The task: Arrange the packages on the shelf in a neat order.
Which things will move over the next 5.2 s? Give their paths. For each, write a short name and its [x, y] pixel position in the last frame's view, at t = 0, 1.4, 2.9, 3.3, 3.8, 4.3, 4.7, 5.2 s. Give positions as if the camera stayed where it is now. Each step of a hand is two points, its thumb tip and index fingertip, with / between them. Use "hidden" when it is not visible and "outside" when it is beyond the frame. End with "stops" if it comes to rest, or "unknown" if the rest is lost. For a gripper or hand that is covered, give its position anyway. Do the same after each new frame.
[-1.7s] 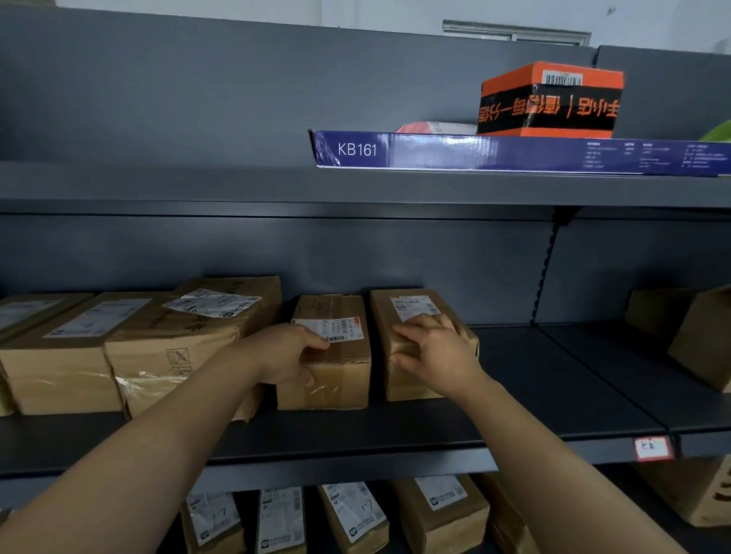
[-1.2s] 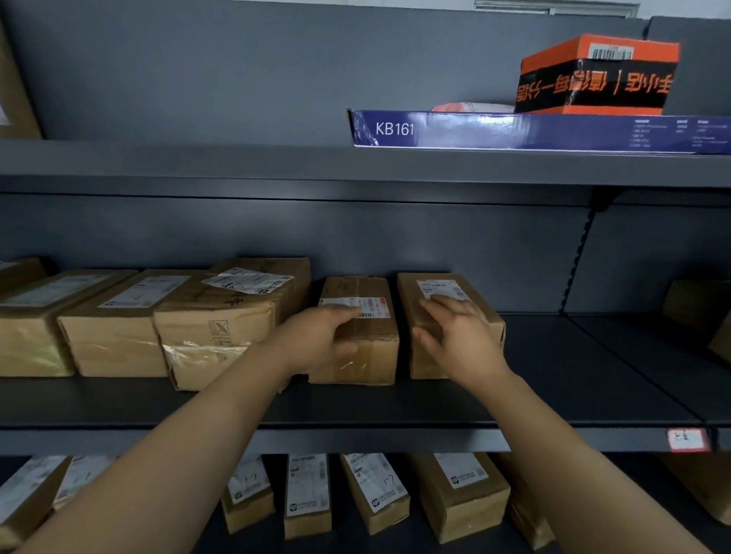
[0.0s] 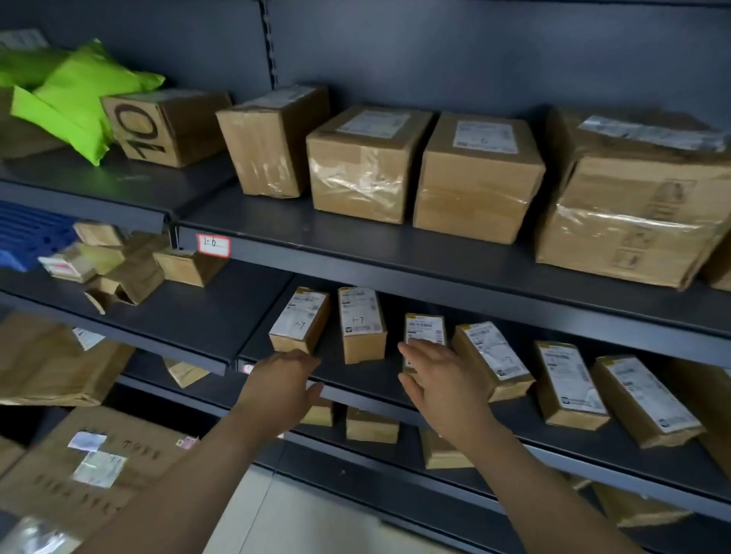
tall small brown box with white label: [361, 324] [335, 320] stops
small brown box with check mark: [424, 338] [424, 338] [398, 344] [388, 341] stops
small brown box with white label: [492, 360] [492, 360] [455, 357] [441, 357] stops
small brown box with white label: [569, 384] [569, 384] [569, 384] [569, 384] [569, 384] [569, 384] [574, 382] [525, 378]
small brown box with white label: [645, 400] [645, 400] [645, 400] [645, 400] [645, 400] [645, 400] [638, 397] [606, 395]
left hand: [324, 378]/[324, 353] [288, 336]/[300, 314] [387, 362]/[410, 343] [373, 362]/[399, 344] [401, 357]/[406, 336] [548, 389]/[541, 363] [579, 410]/[592, 381] [522, 401]/[540, 375]
right hand: [404, 381]/[402, 351] [327, 340]/[338, 315] [451, 384]/[453, 362] [430, 382]/[434, 360] [439, 378]/[451, 353] [612, 416]/[613, 386] [670, 442]/[659, 399] [613, 432]/[607, 397]

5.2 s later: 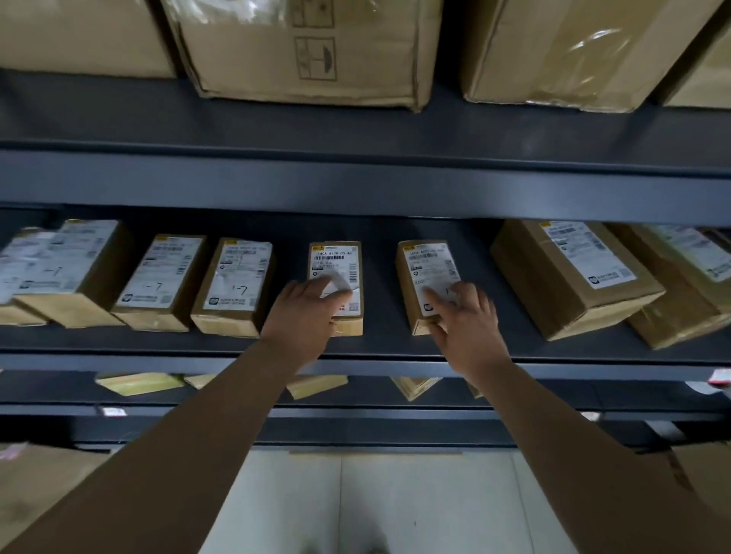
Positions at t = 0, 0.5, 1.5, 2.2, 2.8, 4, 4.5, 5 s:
small brown box with white label: [336, 286] [319, 284] stops
small brown box with white label: [429, 283] [387, 286] [389, 292] stops
large brown box with white label: [576, 274] [576, 274] [561, 273] [511, 277] [458, 277] [469, 309] stops
orange and brown taped box: [683, 278] [683, 278] outside [669, 284] [587, 280] [598, 292] stops
brown box with label marked 1-8: [139, 383] [139, 383] [139, 383] [139, 383] [139, 383] [139, 383] [139, 383] [136, 362]
taped brown box with white label: [200, 380] [200, 380] [200, 380] [200, 380] [200, 380] [200, 380] [200, 380] [210, 362]
left hand: [332, 314]/[352, 279] [308, 318]/[330, 284] [602, 307]/[595, 269] [558, 319]/[586, 276] [475, 320]/[504, 275] [278, 488]/[283, 456] [160, 426]/[162, 395] [155, 379]/[154, 353]
right hand: [432, 322]/[427, 286] [377, 320]/[376, 286] [665, 320]/[673, 278] [660, 326]/[664, 281] [575, 327]/[578, 285] [360, 471]/[359, 438] [223, 418]/[223, 393] [213, 376]/[214, 348]

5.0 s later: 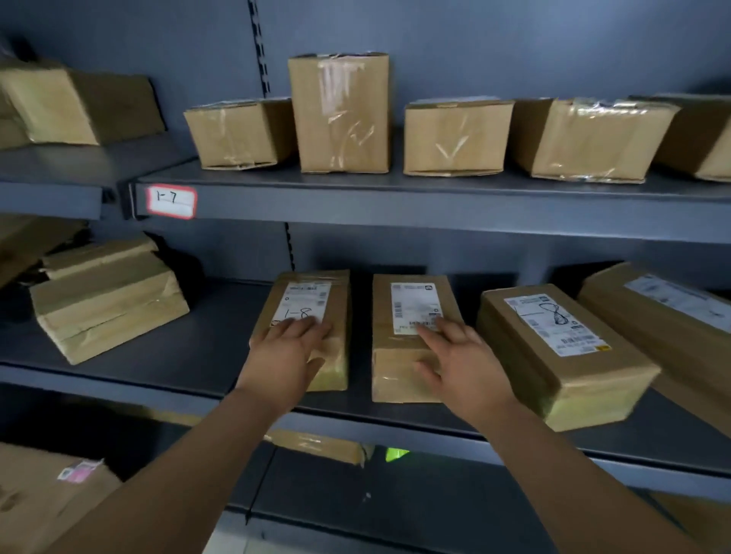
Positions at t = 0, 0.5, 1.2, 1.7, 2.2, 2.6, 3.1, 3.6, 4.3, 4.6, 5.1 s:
brown box with label marked 1-8: [304, 326] [301, 331] [305, 327] [335, 339] [335, 339] [335, 339] [335, 339] [335, 339] hidden hidden hidden
taped brown box with white label: [413, 334] [401, 342] stops
brown box with label marked large 8: [565, 354] [565, 354] [565, 354] [589, 363] [555, 356] [543, 357] [538, 357] [534, 351] stops
long brown box with two labels: [668, 337] [668, 337] [668, 337] [704, 341] [668, 351] [633, 351] [617, 353] [627, 356] [601, 350] [603, 351] [607, 351]
left hand: [322, 355]/[328, 316] [307, 354]/[318, 323] [364, 340]/[358, 303] [598, 378]/[581, 323] [561, 368]/[580, 337] [531, 371]/[564, 340] [519, 368]/[555, 339] outside outside outside outside
right hand: [416, 356]/[417, 315] [396, 362]/[403, 323] [460, 365]/[466, 316] outside/[729, 332] outside [706, 403]/[685, 346] [671, 402]/[658, 347] outside outside outside outside

